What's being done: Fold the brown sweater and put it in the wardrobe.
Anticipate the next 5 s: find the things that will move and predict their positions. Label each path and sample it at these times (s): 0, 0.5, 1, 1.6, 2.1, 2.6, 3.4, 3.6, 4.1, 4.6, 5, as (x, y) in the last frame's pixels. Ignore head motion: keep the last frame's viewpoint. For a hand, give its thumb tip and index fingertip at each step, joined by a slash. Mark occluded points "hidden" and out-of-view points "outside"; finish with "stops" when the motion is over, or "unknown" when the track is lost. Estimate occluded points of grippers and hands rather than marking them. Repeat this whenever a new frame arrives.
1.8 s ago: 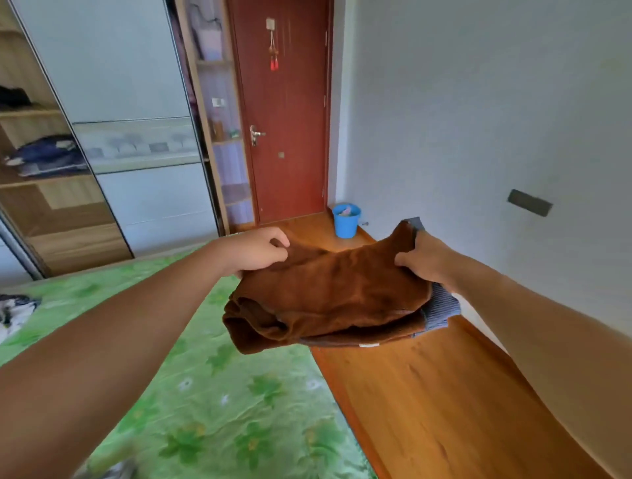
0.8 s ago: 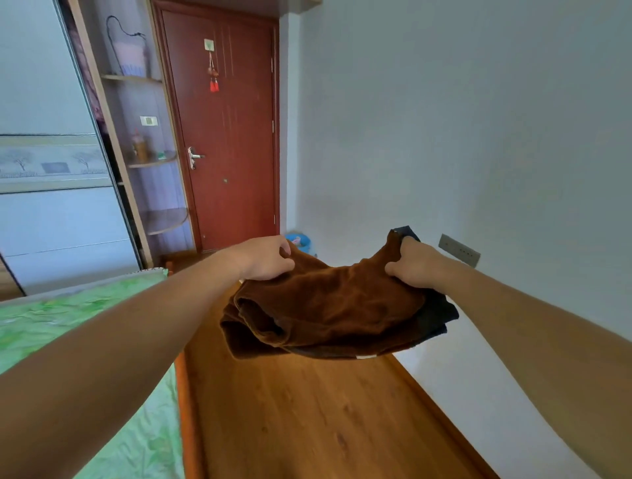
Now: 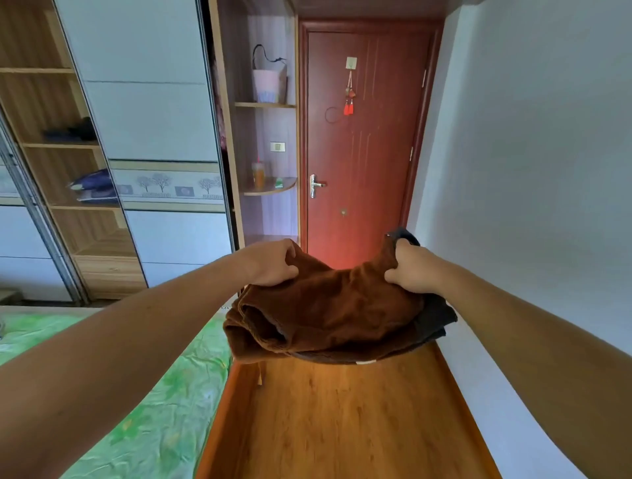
brown sweater: (334, 312) (294, 238) (239, 202) (208, 195) (165, 194) (96, 179) (37, 146) (46, 139) (78, 138) (97, 142) (89, 142)
left hand: (299, 267)/(296, 258) (267, 214)/(261, 211) (217, 185)/(211, 183) (188, 183)/(180, 182) (144, 183)/(136, 182) (72, 166)/(64, 165) (15, 128)/(14, 127) (26, 122)/(25, 121) (59, 124)/(59, 123) (74, 132)/(74, 136) (66, 141)/(85, 138)
right hand: (382, 270)/(395, 252) (316, 207)/(320, 201) (254, 181)/(256, 177) (214, 177)/(212, 171) (167, 176)/(164, 171) (102, 161)/(101, 157) (53, 130)/(59, 129) (62, 125)/(69, 123) (93, 125)/(101, 123) (116, 130)/(120, 125) (90, 131)/(107, 132)

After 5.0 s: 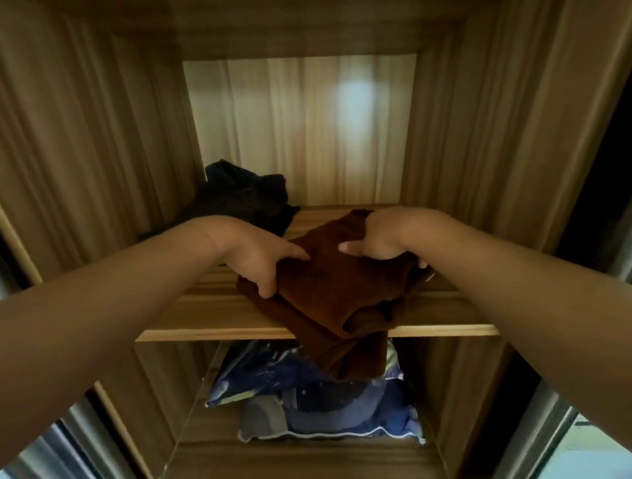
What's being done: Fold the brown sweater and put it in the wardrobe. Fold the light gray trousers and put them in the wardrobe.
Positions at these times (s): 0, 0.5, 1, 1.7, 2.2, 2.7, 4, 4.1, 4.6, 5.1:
brown sweater: (338, 286) (344, 254) (334, 240) (338, 225) (334, 229) (329, 224) (361, 243) (361, 243) hidden hidden
left hand: (264, 302)/(308, 262) (326, 271)/(317, 237) (314, 273)/(314, 229) (320, 205)/(319, 211) (325, 217)/(312, 210) (312, 250)/(297, 235) outside outside outside outside
right hand: (342, 241)/(375, 228) (335, 237)/(341, 218) (354, 270)/(341, 223) (343, 206)/(343, 199) (338, 211)/(351, 205) (351, 243)/(362, 227) outside outside outside unknown

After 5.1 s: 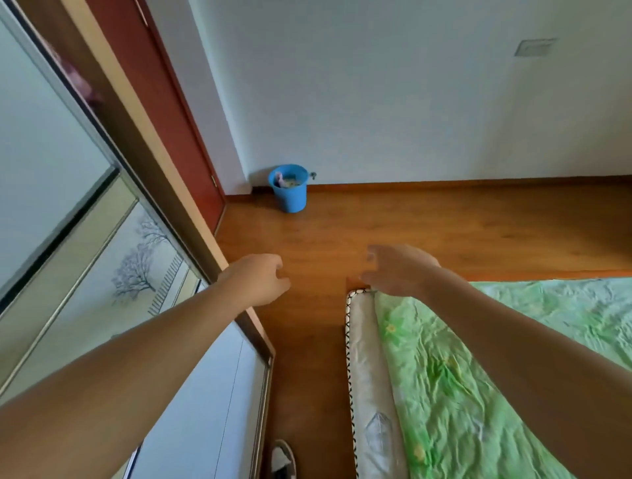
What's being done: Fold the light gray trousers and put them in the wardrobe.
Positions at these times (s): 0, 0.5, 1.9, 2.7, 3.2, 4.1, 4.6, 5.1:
left hand: (291, 276)/(281, 260) (371, 176)/(369, 168) (536, 1)/outside outside outside outside outside outside
right hand: (361, 274)/(364, 260) (424, 182)/(433, 178) (569, 9)/(586, 16) outside outside outside outside outside

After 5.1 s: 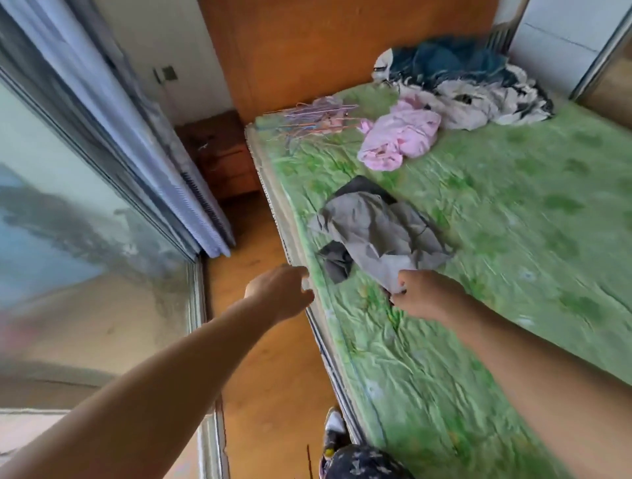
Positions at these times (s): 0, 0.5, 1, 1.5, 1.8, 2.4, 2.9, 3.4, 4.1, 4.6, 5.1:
light gray trousers: (380, 235) (380, 235) (376, 232) (383, 220) (390, 201) (481, 180) (510, 227) (481, 211) (517, 230) (513, 239) (484, 254)
left hand: (313, 288)/(310, 271) (345, 231)/(350, 225) (337, 235)/(354, 223) (358, 199)/(359, 199) (405, 158)/(402, 163) (538, 92)/(545, 94) (552, 129)/(573, 113) outside (528, 122)/(535, 131) (486, 108)/(538, 116) (420, 174)/(445, 158)
right hand: (392, 296)/(404, 292) (416, 257)/(422, 255) (396, 258)/(403, 246) (417, 235)/(419, 234) (455, 212)/(471, 203) (503, 179)/(532, 180) outside/(629, 118) (574, 120)/(602, 129) outside outside (596, 337)/outside

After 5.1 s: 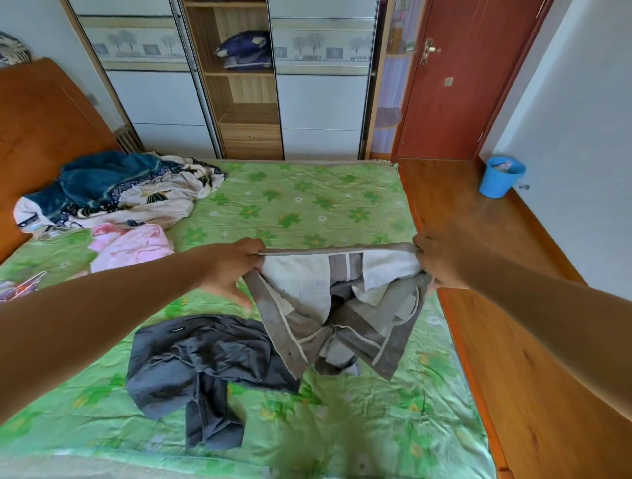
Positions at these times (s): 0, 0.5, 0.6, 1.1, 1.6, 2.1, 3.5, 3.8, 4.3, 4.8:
light gray trousers: (338, 306) (329, 241) (333, 233) (333, 99) (336, 138) (318, 127) (304, 167) (310, 183) (328, 178) (355, 174)
left hand: (250, 303)/(248, 273) (245, 156)/(234, 167) (251, 154)/(238, 160) outside outside outside (277, 58)/(317, 46) (290, 68)/(329, 51) (308, 46)/(313, 37) (305, 98)/(323, 61)
right hand: (432, 299)/(435, 259) (420, 175)/(408, 181) (416, 158)/(411, 172) outside outside outside (361, 62)/(376, 61) (328, 71)/(346, 76) (332, 50)/(350, 58) (352, 34)/(374, 43)

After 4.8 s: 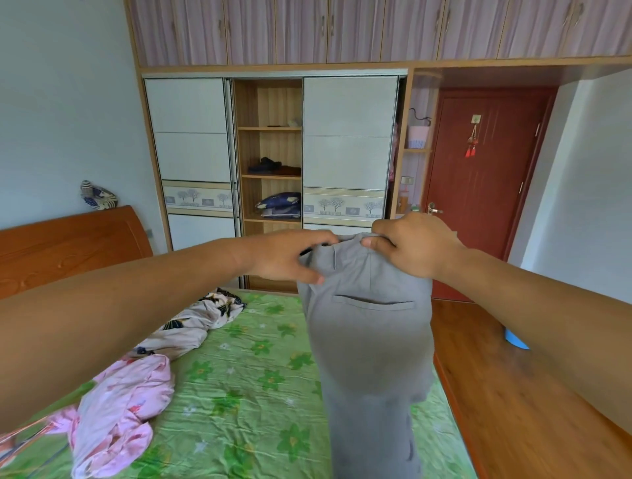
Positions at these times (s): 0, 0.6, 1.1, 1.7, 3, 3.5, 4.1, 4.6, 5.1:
light gray trousers: (369, 351) (376, 374) (357, 349) (362, 284) (336, 297) (331, 312) (379, 357) (360, 429) (458, 454)
left hand: (326, 282)/(342, 254) (310, 270)/(320, 276) (299, 238)/(307, 240) (303, 135)/(313, 111) (362, 134)/(346, 119) (348, 126)/(336, 112) (367, 147)/(361, 129) (260, 211)/(270, 185) (306, 58)/outside
right hand: (365, 237)/(384, 243) (386, 290)/(395, 266) (412, 264)/(420, 262) (411, 164)/(405, 150) (417, 299)/(401, 312) (407, 316)/(386, 315) (446, 335)/(437, 310) (427, 207)/(417, 175) outside/(607, 54)

